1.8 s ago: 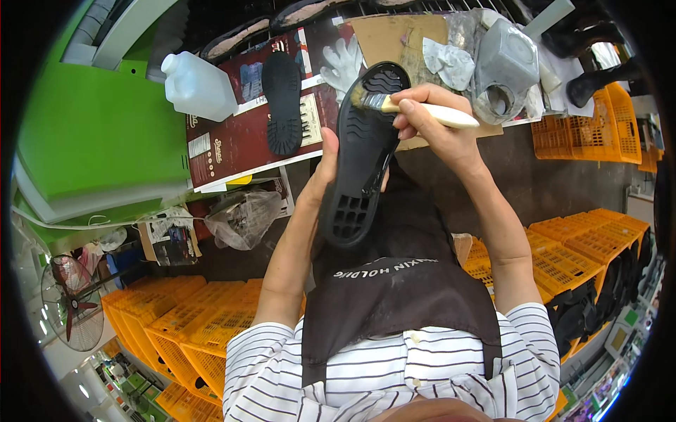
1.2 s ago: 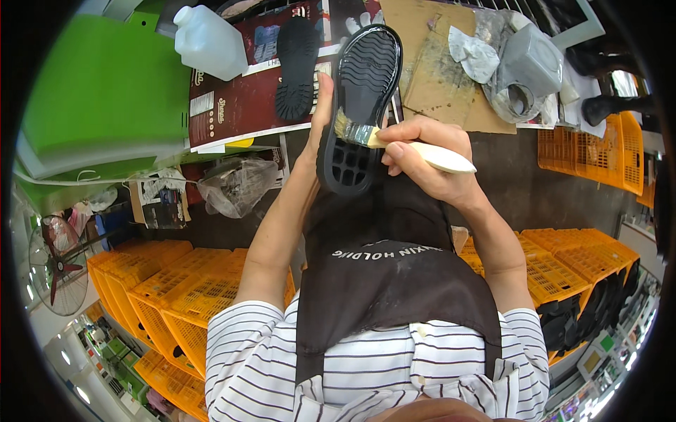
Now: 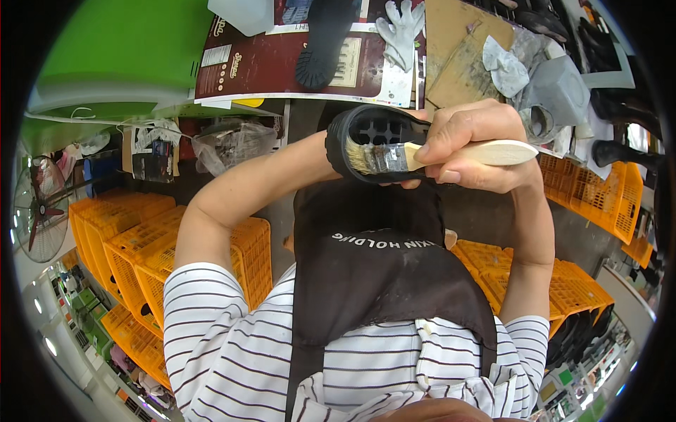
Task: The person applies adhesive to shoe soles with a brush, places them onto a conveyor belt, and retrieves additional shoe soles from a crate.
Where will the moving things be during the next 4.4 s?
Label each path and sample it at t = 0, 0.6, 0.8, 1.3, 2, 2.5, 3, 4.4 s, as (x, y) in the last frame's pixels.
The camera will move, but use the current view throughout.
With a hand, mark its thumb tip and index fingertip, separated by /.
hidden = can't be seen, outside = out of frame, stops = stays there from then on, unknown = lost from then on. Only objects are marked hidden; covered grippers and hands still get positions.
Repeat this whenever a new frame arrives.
black rubber shoe sole: (389, 143) (380, 134) (379, 121) (390, 137) (391, 118) (387, 128) (383, 105) (386, 84)
glue brush with pale handle: (438, 155) (464, 154) (499, 136) (482, 122) (434, 128) (459, 114) (391, 182) (389, 164)
left hand: (419, 118)/(431, 144) (403, 99)/(418, 139) (371, 66)/(415, 110) (379, 82)/(419, 131) (357, 69)/(407, 113) (358, 78)/(406, 123) (352, 66)/(397, 113) (351, 50)/(402, 86)
right hand: (445, 168)/(430, 152) (465, 171)/(453, 165) (499, 154)/(488, 139) (478, 122)/(475, 110) (434, 150)/(430, 132) (452, 116)/(451, 106) (397, 187)/(389, 174) (395, 176)/(389, 161)

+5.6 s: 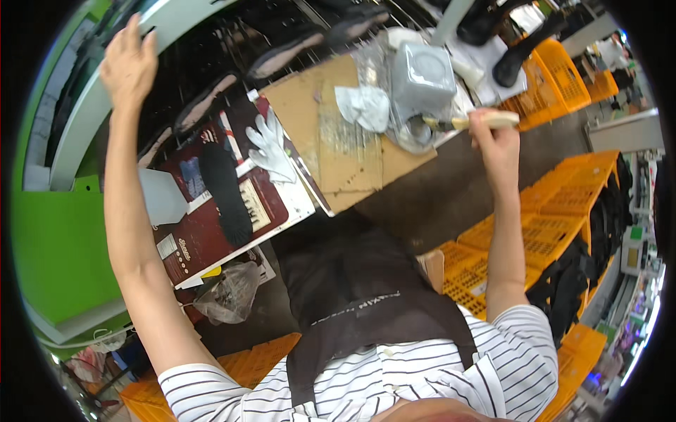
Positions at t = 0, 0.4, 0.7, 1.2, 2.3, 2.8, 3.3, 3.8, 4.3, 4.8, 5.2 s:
glue brush with pale handle: (470, 121) (438, 116) (424, 107) stops
left hand: (154, 30)/(138, 12) (169, 42)/(131, 23) (169, 37)/(129, 28) (175, 30)/(140, 23) (167, 32)/(135, 23) (158, 37)/(129, 29) (159, 41)/(128, 29) (161, 40)/(129, 27) (164, 39)/(130, 26) (165, 41)/(131, 24) (173, 46)/(124, 22)
right hand: (473, 118)/(470, 119) (434, 115)/(436, 120) (421, 107)/(430, 105) outside outside unknown

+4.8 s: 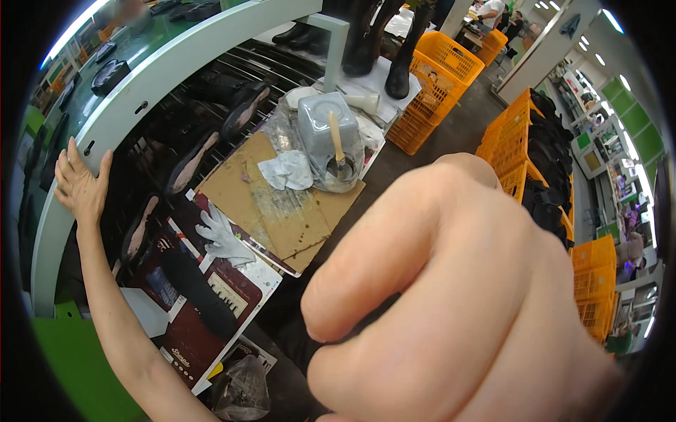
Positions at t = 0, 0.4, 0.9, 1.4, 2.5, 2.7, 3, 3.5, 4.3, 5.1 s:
black rubber shoe sole: (199, 293) (199, 293) (199, 293) (196, 289) (224, 315) (225, 319) (197, 299) (193, 278) (240, 304) (240, 304)
left hand: (101, 153)/(70, 138) (110, 158)/(63, 136) (115, 156)/(77, 142) (203, 263)/(165, 264) (224, 358)/(227, 312) (225, 359)/(225, 315) (196, 344)/(197, 303) (179, 288)/(170, 280) (328, 253)/(328, 241) (490, 282)/(487, 297)
right hand: (434, 334)/(446, 315) (331, 348)/(325, 331) (298, 340)/(287, 346) (298, 303)/(287, 308) (317, 323)/(308, 328) (319, 323)/(309, 329) (316, 322)/(304, 326) (371, 278)/(357, 275) (559, 325)/(572, 326) (554, 300)/(575, 295)

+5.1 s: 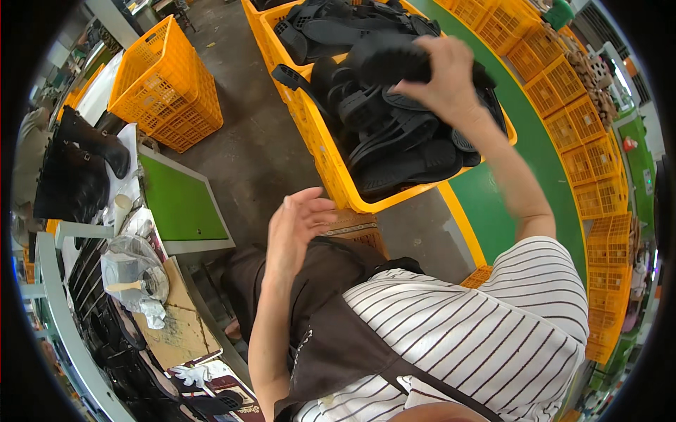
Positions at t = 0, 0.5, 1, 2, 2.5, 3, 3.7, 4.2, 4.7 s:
stack of black shoe soles: (407, 61) (308, 203) (313, 214) (319, 233) (317, 236) (317, 219) (296, 223) (294, 225) (291, 226)
left hand: (282, 195)/(318, 190) (307, 210)/(329, 186) (276, 200)/(330, 197) (282, 224)/(336, 219) (285, 219)/(330, 214) (255, 219)/(305, 194) (264, 223)/(299, 201) (250, 248)/(276, 208) unknown
right hand: (403, 83)/(416, 46) (391, 97)/(390, 70) (443, 63)/(459, 47) (489, 97)/(497, 78) (497, 73)/(499, 70) (358, 189)/(336, 196) (456, 91)/(463, 61) (320, 179)/(310, 159) (458, 111)/(448, 79)

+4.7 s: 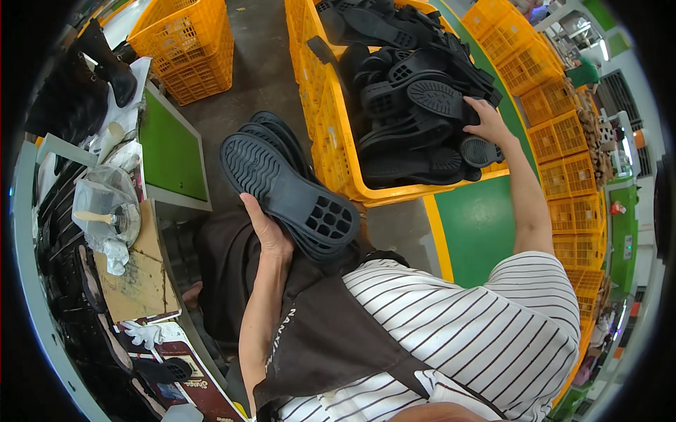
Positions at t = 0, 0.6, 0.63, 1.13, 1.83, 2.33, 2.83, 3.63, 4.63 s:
stack of black shoe soles: (294, 187) (291, 186) (288, 185) (280, 183) (274, 187) (270, 193) (271, 192) (250, 191) (153, 403)
black rubber shoe sole: hidden hidden hidden hidden hidden hidden hidden (451, 51) (123, 366)
right hand: (469, 127)/(468, 96) (328, 181)/(311, 154) (323, 189)/(308, 163) (462, 71)/(467, 56) (454, 57)/(469, 49) (437, 77)/(440, 48) (475, 79)/(465, 67) (444, 58)/(449, 30) (122, 377)/(133, 368)

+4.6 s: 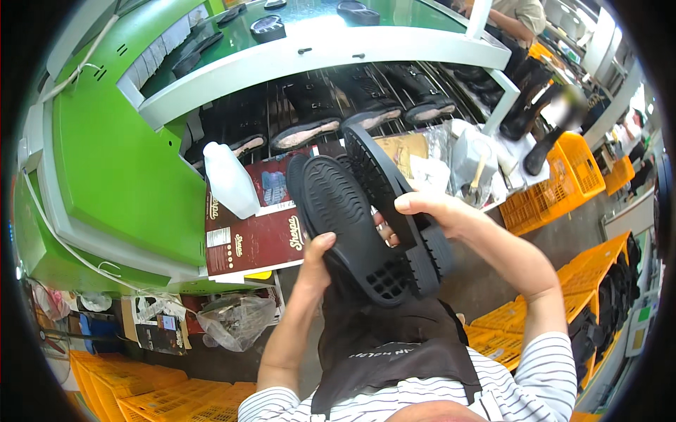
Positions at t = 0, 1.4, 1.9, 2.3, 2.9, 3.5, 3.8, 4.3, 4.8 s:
glue brush with pale handle: (477, 175) (477, 175) (477, 175) (474, 169) (476, 185) (490, 195) (490, 194) (480, 200) (498, 207)
stack of black shoe soles: (346, 227) (324, 195) (333, 177) stops
black rubber shoe sole: (393, 200) (358, 157) (392, 203) (407, 211) (385, 223) (387, 227) (395, 223) (396, 213) (384, 203)
left hand: (329, 235)/(358, 214) (320, 181)/(289, 159) (368, 200)/(398, 199) (383, 212)/(415, 216) (397, 242)/(387, 209) (404, 249)/(394, 208) (412, 242)/(402, 204) (404, 233)/(393, 196) (409, 219)/(387, 183)
right hand: (396, 204)/(373, 201) (348, 176)/(374, 143) (462, 175)/(460, 169) (470, 175)/(470, 178) (471, 182)/(473, 185) (481, 187)/(482, 195) (480, 186)/(483, 196) (472, 193)/(477, 200) (486, 196)/(486, 199)

